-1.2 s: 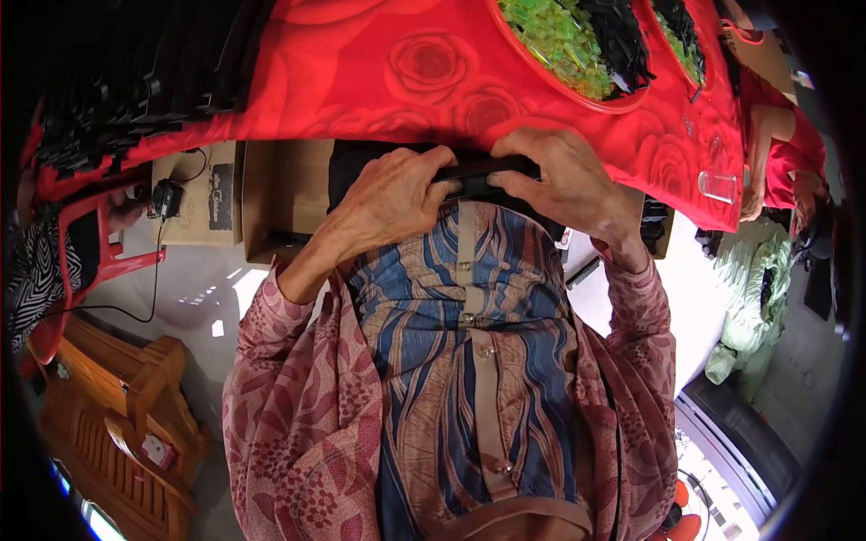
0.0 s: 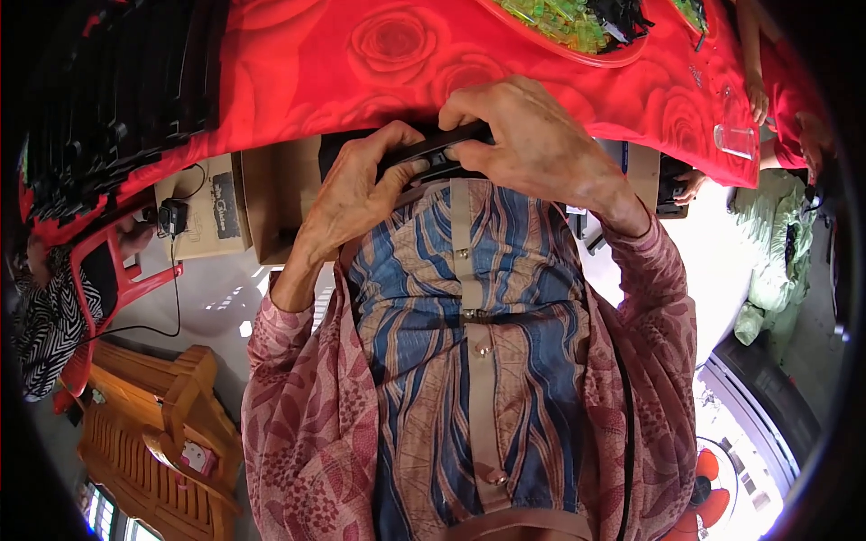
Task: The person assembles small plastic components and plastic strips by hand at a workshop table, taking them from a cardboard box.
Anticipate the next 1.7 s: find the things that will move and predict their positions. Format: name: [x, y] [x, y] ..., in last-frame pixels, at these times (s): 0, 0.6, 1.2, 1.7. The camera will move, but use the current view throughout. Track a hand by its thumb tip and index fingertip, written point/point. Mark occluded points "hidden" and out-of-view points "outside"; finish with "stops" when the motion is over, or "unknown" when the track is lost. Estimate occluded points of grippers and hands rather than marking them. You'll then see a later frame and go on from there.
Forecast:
black plastic strip: [437, 146] [451, 169] stops
left hand: [417, 163]/[420, 151] [423, 182]/[429, 159] [436, 178]/[436, 161] [420, 183]/[427, 160]
right hand: [462, 151]/[459, 127] [472, 180]/[476, 163] [475, 176]/[469, 155] [466, 181]/[463, 159]

